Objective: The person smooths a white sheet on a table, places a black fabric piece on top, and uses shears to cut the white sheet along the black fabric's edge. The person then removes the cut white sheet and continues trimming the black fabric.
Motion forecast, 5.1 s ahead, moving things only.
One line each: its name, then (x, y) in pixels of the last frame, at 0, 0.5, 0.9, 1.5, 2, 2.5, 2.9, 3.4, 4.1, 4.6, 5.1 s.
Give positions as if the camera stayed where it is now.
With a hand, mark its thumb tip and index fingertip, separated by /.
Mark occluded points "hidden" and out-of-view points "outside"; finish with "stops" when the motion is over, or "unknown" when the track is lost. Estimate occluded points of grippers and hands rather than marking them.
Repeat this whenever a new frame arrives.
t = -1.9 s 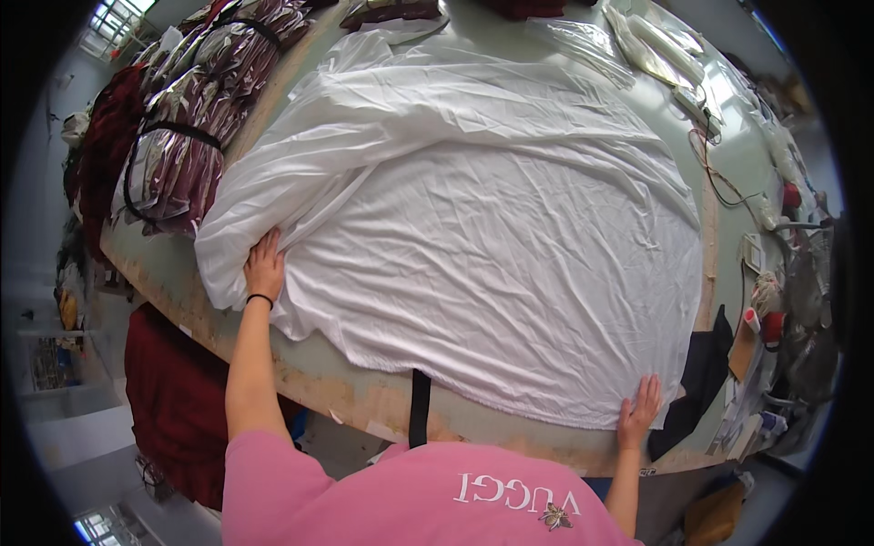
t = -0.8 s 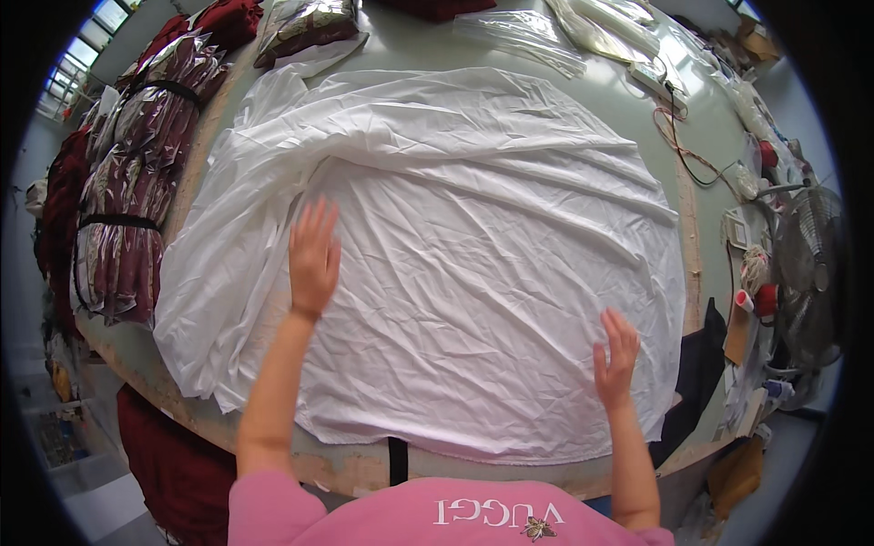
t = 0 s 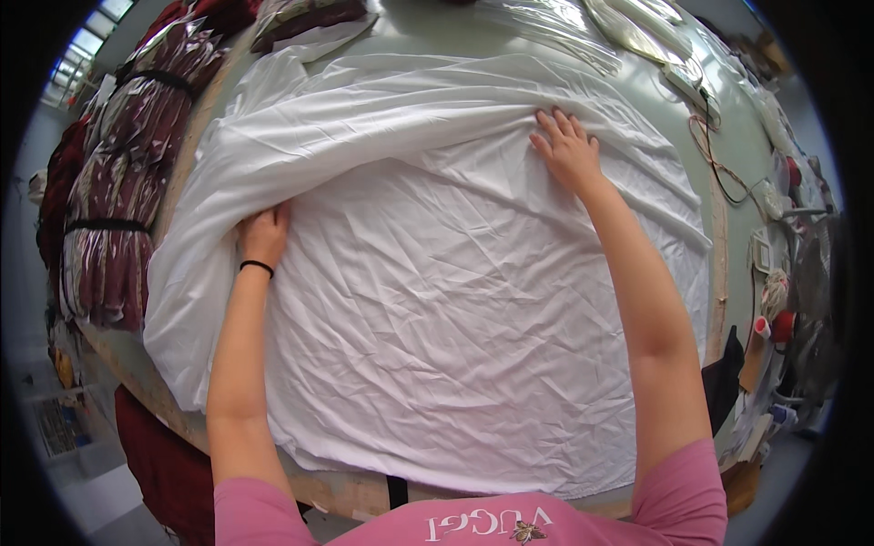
white sheet: (437, 266) (454, 257) (442, 269) (403, 305) (344, 337) (402, 388) (399, 406) (399, 406) (453, 372) (465, 295) (457, 291)
left hand: (286, 205)/(276, 192) (276, 261)/(270, 236) (346, 150)/(331, 137) (252, 373)/(231, 350) (207, 327)/(195, 307) (252, 408)/(240, 384) (352, 503)/(362, 496) (326, 506)/(329, 493) (254, 388)/(238, 362) (309, 189)/(296, 161) (321, 137)/(316, 111)
right hand: (533, 139)/(541, 113) (524, 136)/(529, 108) (506, 202)/(506, 167) (532, 414)/(534, 382) (470, 474)/(448, 455) (503, 499)/(503, 477) (493, 498)/(487, 481) (504, 492)/(498, 479) (604, 474)/(624, 455) (630, 230)/(646, 196) (636, 165)/(651, 146)

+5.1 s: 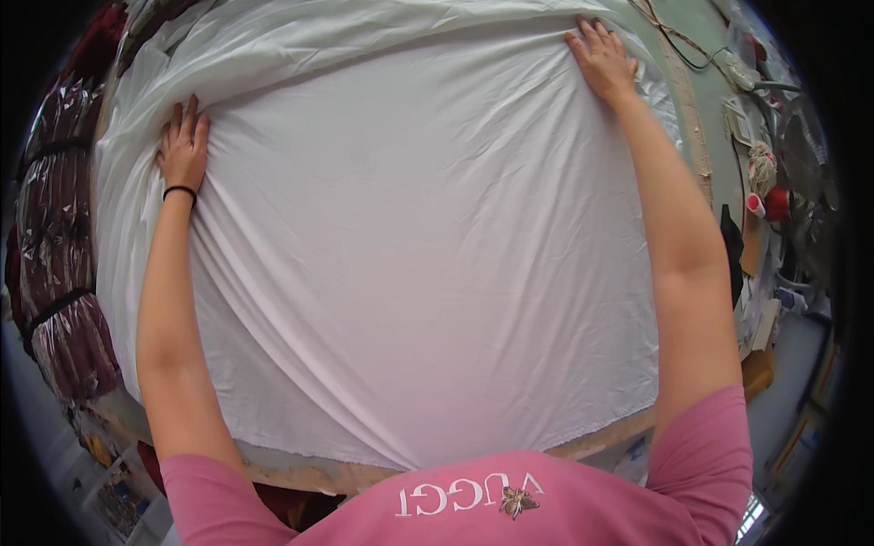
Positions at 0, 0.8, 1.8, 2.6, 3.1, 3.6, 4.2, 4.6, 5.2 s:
white sheet: (389, 225) (365, 251) (426, 206) stops
black fabric piece: (732, 253) (732, 253) (732, 253) (732, 253) (732, 253) (732, 253) (732, 253) (703, 293) (703, 286)
left hand: (203, 121)/(191, 98) (202, 353)/(183, 335) (201, 291)/(184, 262) (196, 272)/(185, 247) (205, 320)/(182, 300) (217, 365)/(198, 344) (336, 436)/(325, 409) (505, 456)/(507, 429) (582, 436)/(594, 413)
right hand: (568, 38)/(583, 17) (613, 128)/(624, 97) (614, 192)/(624, 150) unknown

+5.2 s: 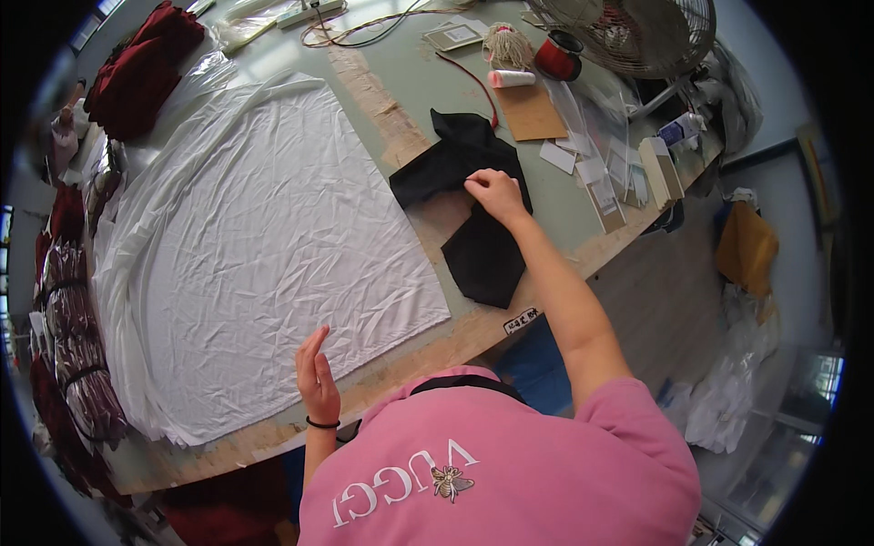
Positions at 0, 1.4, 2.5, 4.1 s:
black fabric piece: (471, 184) (419, 181) (434, 200) (168, 258)
left hand: (319, 354)/(324, 333) (399, 199)/(375, 157) (342, 205)/(368, 203) (79, 354)/(71, 337)
right hand: (467, 184)/(469, 185) (338, 61)/(364, 33) (546, 59)/(570, 57) outside

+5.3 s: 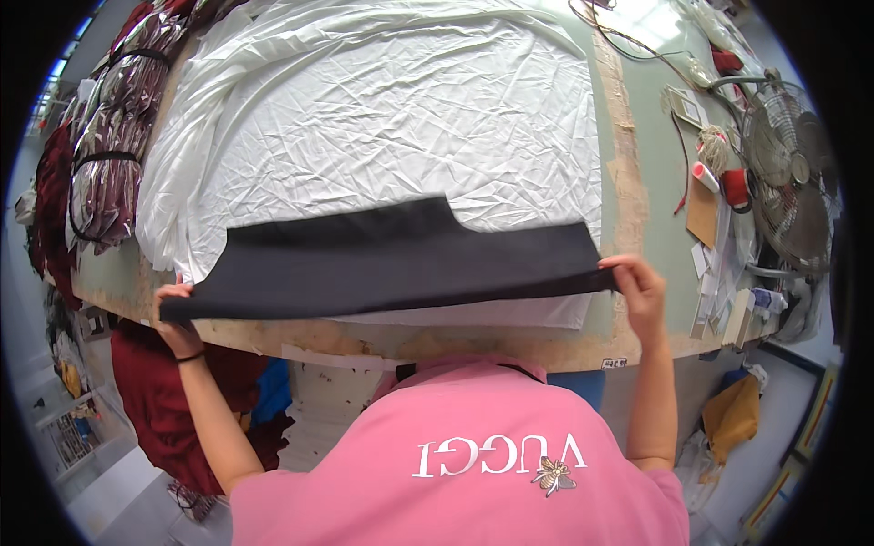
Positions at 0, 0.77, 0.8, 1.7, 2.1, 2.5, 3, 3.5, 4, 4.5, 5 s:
black fabric piece: (396, 262) (398, 221) (397, 218) (395, 210) (392, 213) (388, 212) (386, 214) (416, 243) (397, 249) (391, 215) (389, 220)
left hand: (169, 294)/(180, 286) (223, 170)/(222, 166) (226, 168)/(224, 163) (233, 231)/(231, 235) (243, 283)/(242, 280) (241, 287)/(238, 287) (222, 179)/(217, 179) (230, 153)/(223, 160) (219, 151)/(218, 154) (224, 214)/(208, 202) (235, 215)/(221, 200)
right hand: (612, 262)/(602, 259) (554, 147)/(550, 150) (553, 146)/(550, 149) (586, 239)/(598, 240) (597, 241)/(594, 232) (604, 241)/(601, 233) (605, 239)/(602, 244) (594, 240)/(599, 241) (575, 177)/(585, 177) (571, 180)/(580, 153) (574, 165)/(581, 137)

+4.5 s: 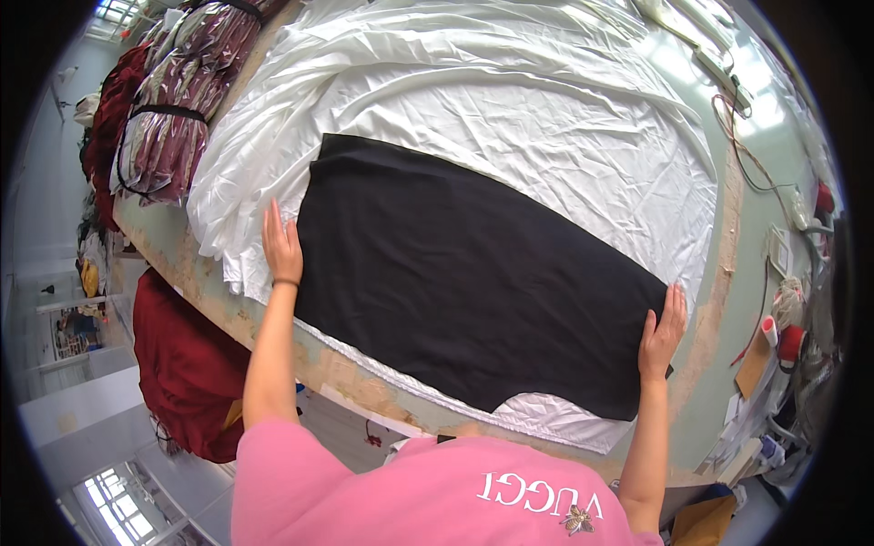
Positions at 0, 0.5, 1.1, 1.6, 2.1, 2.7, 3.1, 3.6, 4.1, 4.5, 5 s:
left hand: (290, 220)/(274, 200) (303, 226)/(290, 204) (337, 163)/(330, 155) (319, 155)/(316, 152) (248, 264)/(241, 251) (297, 310)/(288, 314) (282, 302)/(273, 303) (310, 185)/(300, 183) (311, 139)/(311, 124) (292, 175)/(283, 175) (283, 173)/(275, 177)
right hand: (657, 309)/(676, 285) (665, 295)/(683, 270) (676, 273)/(686, 251) (677, 271)/(687, 249) unknown

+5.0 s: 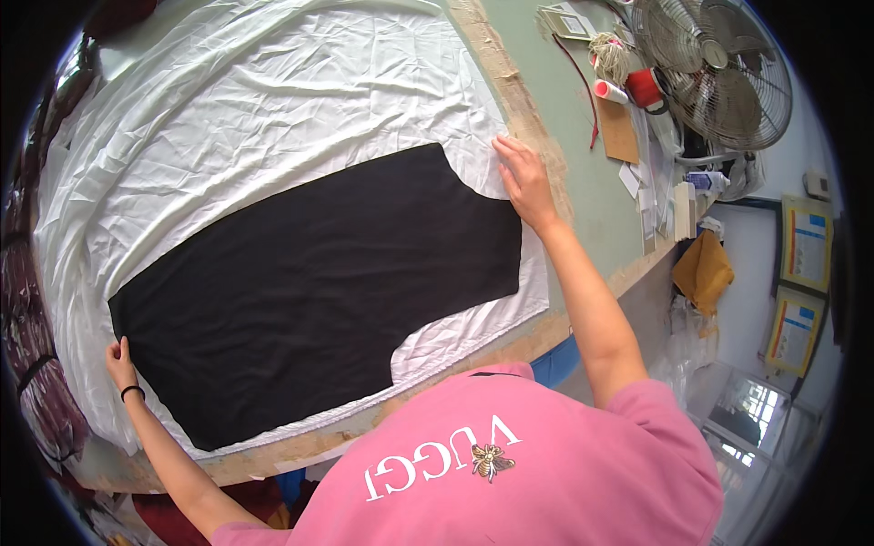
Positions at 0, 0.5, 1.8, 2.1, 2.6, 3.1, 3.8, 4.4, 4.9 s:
black fabric piece: (307, 289) (313, 289) (302, 266) (292, 264) (308, 269) (301, 266) (312, 268) (316, 263) (316, 261)
left hand: (121, 337)/(121, 345) (124, 339)/(123, 346) (200, 432)/(194, 429) (187, 417)/(181, 420) (187, 421)/(189, 439) (187, 423)/(188, 433) (189, 424)/(192, 441) (190, 424)/(194, 437) (195, 426)/(198, 435)
right hand: (501, 166)/(496, 146) (435, 155)/(453, 149) (525, 240)/(535, 247) (507, 230)/(513, 228) (506, 223)/(521, 218) (489, 239)/(502, 240) (507, 230)/(520, 239) (510, 229)/(521, 234) (524, 228)/(533, 224)

